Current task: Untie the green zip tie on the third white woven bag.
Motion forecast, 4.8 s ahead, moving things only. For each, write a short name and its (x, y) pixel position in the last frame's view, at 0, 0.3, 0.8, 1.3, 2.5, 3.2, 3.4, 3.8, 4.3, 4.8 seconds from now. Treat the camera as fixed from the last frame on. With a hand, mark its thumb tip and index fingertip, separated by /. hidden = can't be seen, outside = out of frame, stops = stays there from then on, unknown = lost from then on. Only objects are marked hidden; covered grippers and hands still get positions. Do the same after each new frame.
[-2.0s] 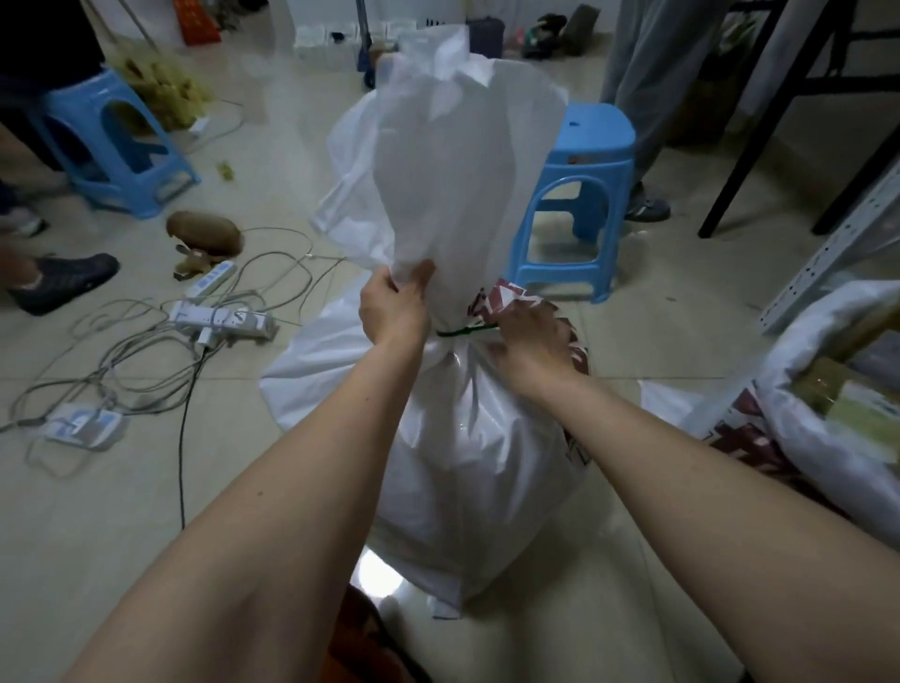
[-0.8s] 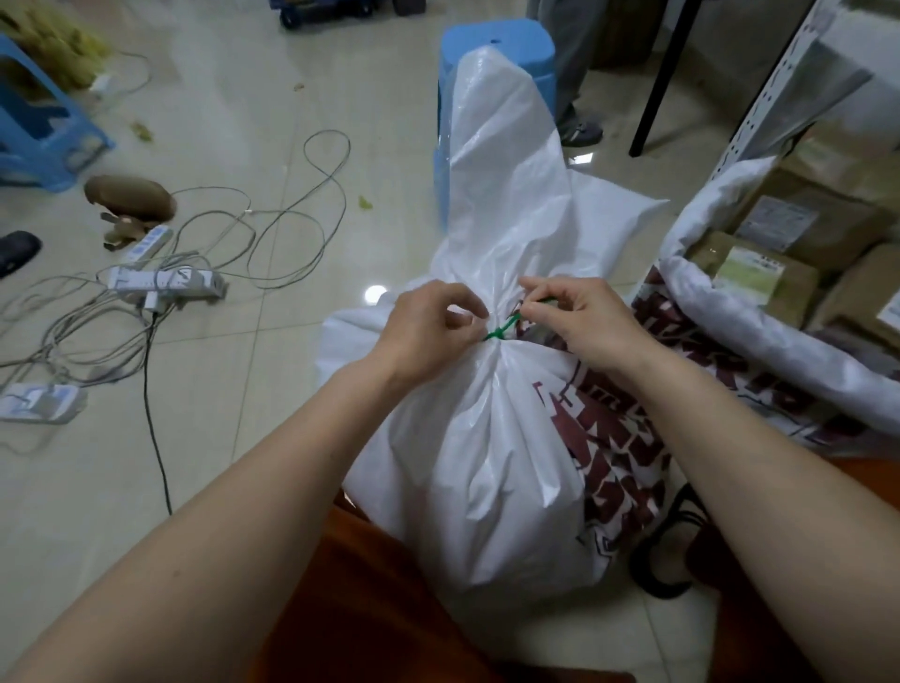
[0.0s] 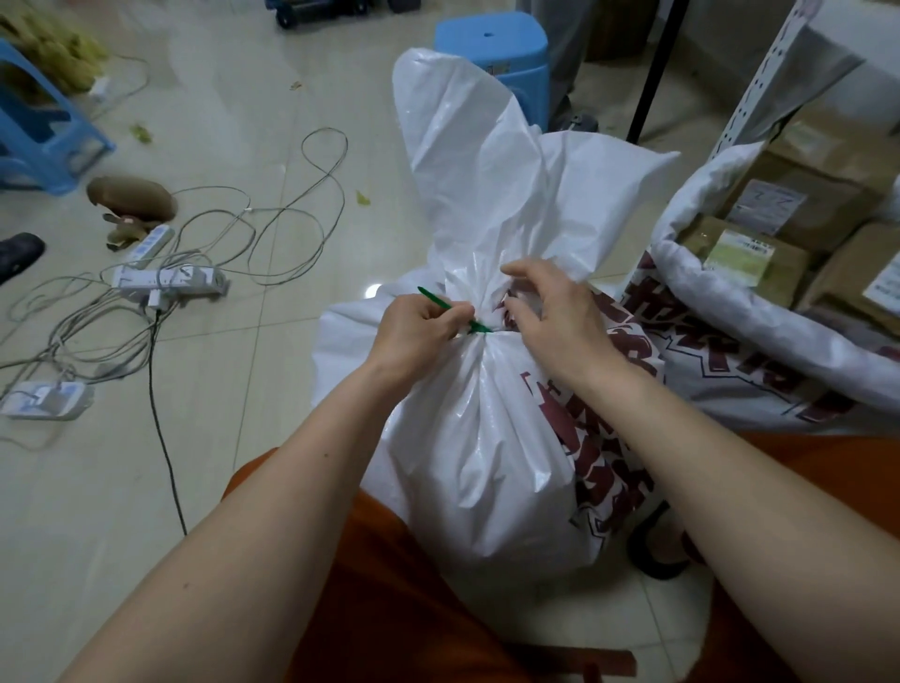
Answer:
white woven bag with red print: (492, 380) (484, 391) (485, 367) (477, 367) (488, 369) (494, 375) (494, 373) (500, 373) (495, 356) (494, 351)
green zip tie: (464, 317) (456, 330) (440, 311) (430, 321) (456, 333) (465, 338) (463, 336) (490, 330) (492, 322) (489, 320)
left hand: (469, 310)/(452, 339) (463, 323)/(451, 345) (440, 298)/(441, 321) (428, 308)/(419, 328) (446, 356)/(447, 314) (460, 353)/(464, 314) (457, 349)/(460, 321) (476, 336)/(484, 323) (478, 326)/(472, 323) (479, 324)/(475, 318)
right hand: (509, 296)/(502, 265) (482, 287)/(471, 300) (473, 320)/(463, 310) (456, 317)/(446, 326) (464, 327)/(467, 321) (475, 339)/(471, 337) (473, 334)/(469, 338) (483, 334)/(483, 331) (486, 322)/(484, 314) (488, 317)/(488, 311)

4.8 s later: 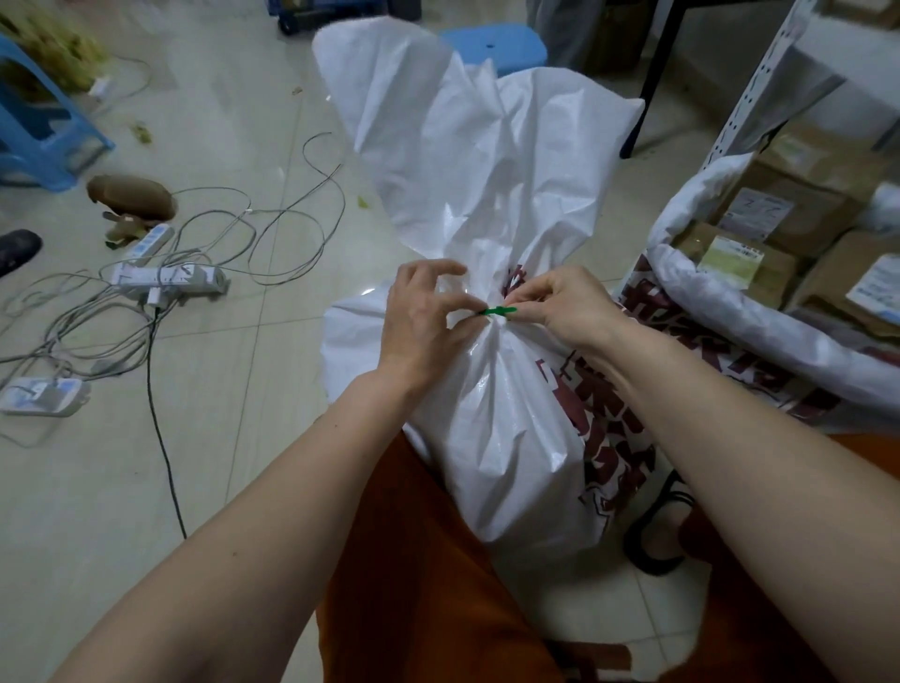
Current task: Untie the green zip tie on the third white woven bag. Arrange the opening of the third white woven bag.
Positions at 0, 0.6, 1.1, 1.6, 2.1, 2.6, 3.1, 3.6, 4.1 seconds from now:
white woven bag with red print: (492, 352) (489, 348) (440, 289) (440, 289) (440, 289) (440, 289) (440, 289) (440, 289) (491, 344)
green zip tie: (499, 311) (505, 299) (602, 247) (889, 216) outside outside outside hidden hidden
left hand: (488, 316)/(483, 311) (477, 315)/(479, 305) (599, 270)/(582, 234) (810, 211)/(808, 213) outside outside outside (590, 193)/(596, 114) (426, 50)/(438, 44)
right hand: (496, 310)/(496, 304) (509, 295)/(504, 292) (585, 211)/(582, 208) (853, 259)/(849, 236) outside outside outside (690, 150)/(683, 117) (540, 149)/(562, 86)

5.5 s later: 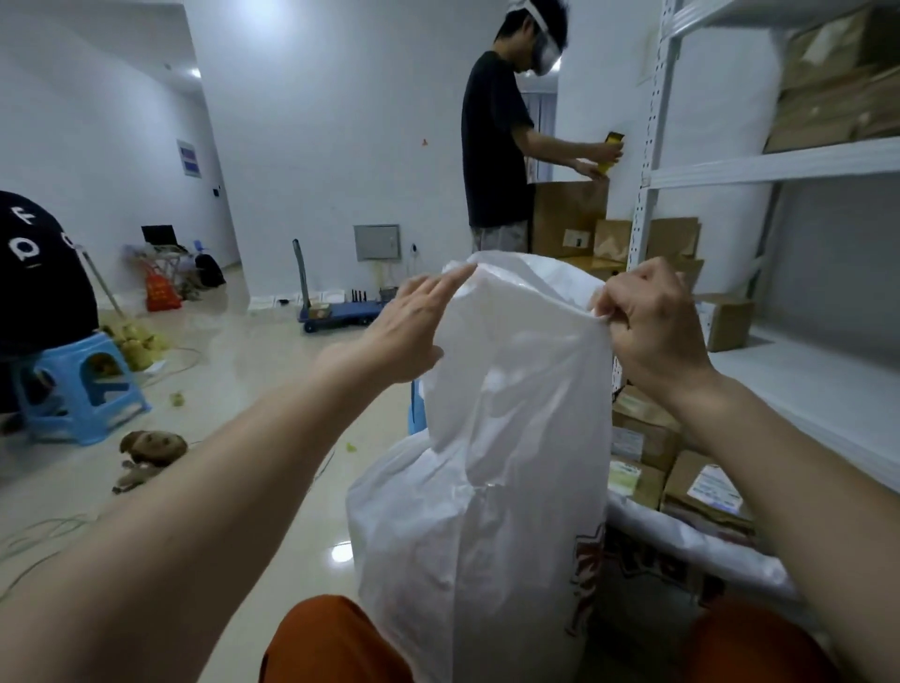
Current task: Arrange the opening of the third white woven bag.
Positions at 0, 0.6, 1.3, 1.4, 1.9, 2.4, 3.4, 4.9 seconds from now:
white woven bag with red print: (499, 479) (492, 460) (507, 489) (508, 493) (487, 468) (455, 475) (475, 464) (475, 492)
left hand: (440, 350)/(470, 261) (456, 268)/(454, 276) (464, 357)/(519, 325) (481, 346)/(531, 343) (394, 253)/(399, 259) (272, 260)/(277, 262) (434, 256)/(445, 261) (451, 303)/(455, 306)
right hand: (621, 309)/(602, 315) (525, 286)/(535, 228) (533, 341)/(496, 351) (545, 343)/(502, 363) (525, 330)/(541, 337) (443, 328)/(453, 333) (570, 267)/(582, 272) (486, 324)/(489, 316)

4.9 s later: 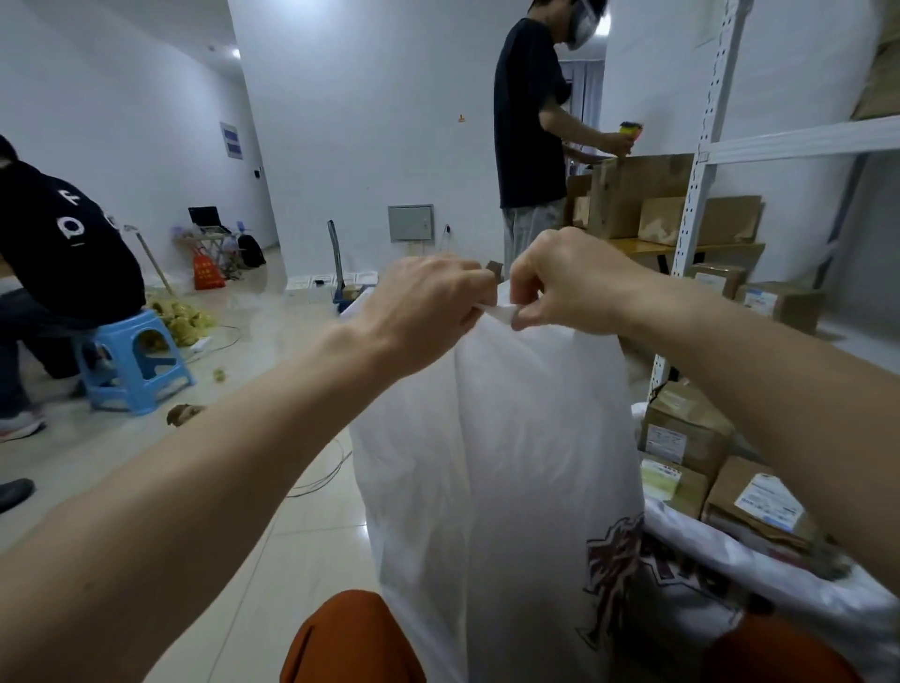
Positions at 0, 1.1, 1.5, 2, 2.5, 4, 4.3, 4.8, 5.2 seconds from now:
white woven bag with red print: (499, 486) (503, 505) (500, 482) (498, 492) (513, 502) (542, 494) (547, 482) (553, 479) (561, 476)
left hand: (474, 297)/(478, 301) (476, 340)/(494, 334) (428, 344)/(437, 342) (402, 335)/(414, 341) (532, 378)/(501, 358) (587, 320)/(589, 334) (592, 262)/(572, 259) (556, 309)/(556, 319) (576, 315)/(564, 324)
right hand: (512, 320)/(517, 312) (520, 258)/(570, 270) (589, 265)/(593, 268) (539, 302)/(495, 270) (553, 323)/(557, 343) (676, 313)/(687, 337) (634, 361)/(624, 361) (685, 362)/(668, 352) (724, 353)/(699, 346)

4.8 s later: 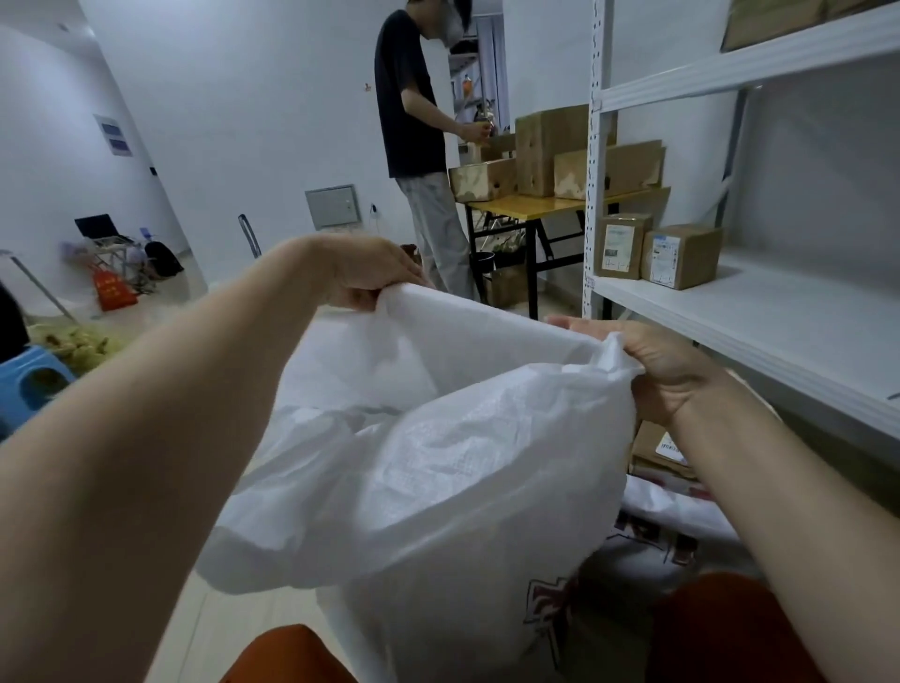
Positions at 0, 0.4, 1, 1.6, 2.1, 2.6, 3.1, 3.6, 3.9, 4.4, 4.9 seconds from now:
white woven bag with red print: (443, 486) (451, 481) (448, 472) (451, 454) (482, 462) (483, 467) (486, 452) (516, 451) (532, 441) (514, 435) (515, 438)
left hand: (430, 294)/(432, 305) (450, 298)/(441, 310) (460, 272)/(456, 236) (429, 190)/(424, 207) (453, 267)/(460, 274) (479, 227)/(446, 179) (374, 161)/(371, 166) (473, 250)/(477, 261) (459, 250)/(465, 259) (435, 259)/(436, 232) (424, 249)/(437, 251)
right hand: (562, 335)/(543, 327) (599, 319)/(575, 315) (493, 280)/(496, 284) (544, 255)/(520, 275) (541, 227)/(559, 242) (505, 262)/(516, 270) (551, 260)/(554, 267) (574, 264)/(579, 272) (468, 271)/(498, 270) (527, 257)/(534, 243) (428, 253)/(433, 238)

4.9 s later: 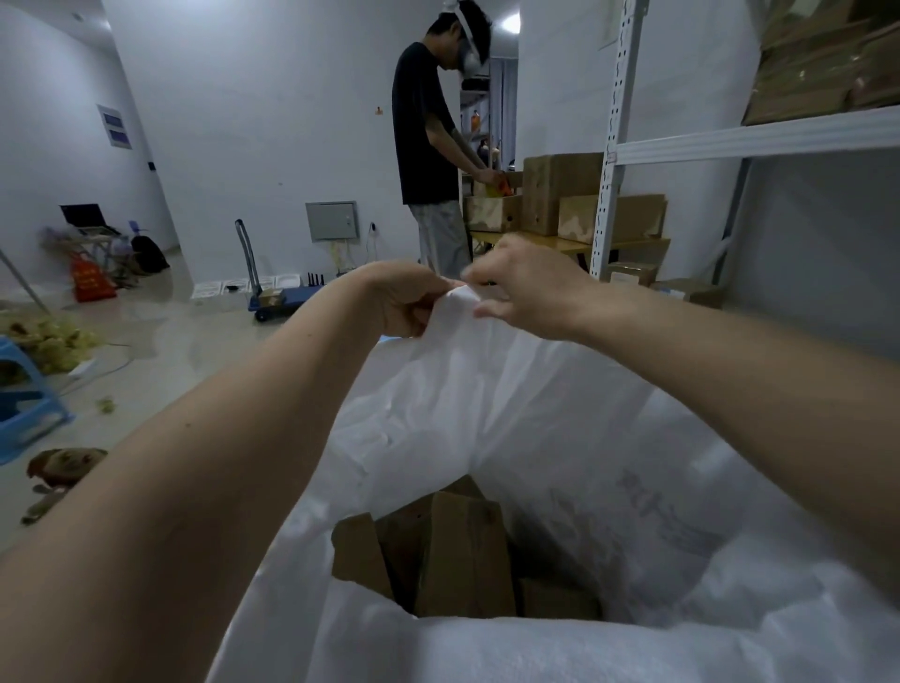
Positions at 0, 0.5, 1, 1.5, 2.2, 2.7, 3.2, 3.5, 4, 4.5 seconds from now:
white woven bag with red print: (541, 507) (526, 506) (530, 511) (502, 515) (460, 505) (449, 491) (468, 486) (458, 501) (464, 505) (478, 489)
left hand: (455, 293)/(472, 297) (431, 329)/(437, 335) (424, 321)/(376, 334) (354, 345)/(357, 350) (295, 355)/(300, 357) (344, 369)/(281, 359) (303, 360)/(319, 361) (347, 348)/(298, 361) (314, 391)/(325, 385) (356, 326)/(359, 321)
right hand: (463, 299)/(466, 282) (494, 285)/(496, 310) (448, 313)/(453, 341) (398, 321)/(379, 324) (419, 291)/(405, 312) (389, 297)/(382, 304) (348, 310)/(330, 330) (355, 349)/(353, 357) (319, 344)/(313, 363) (322, 298)/(327, 269)

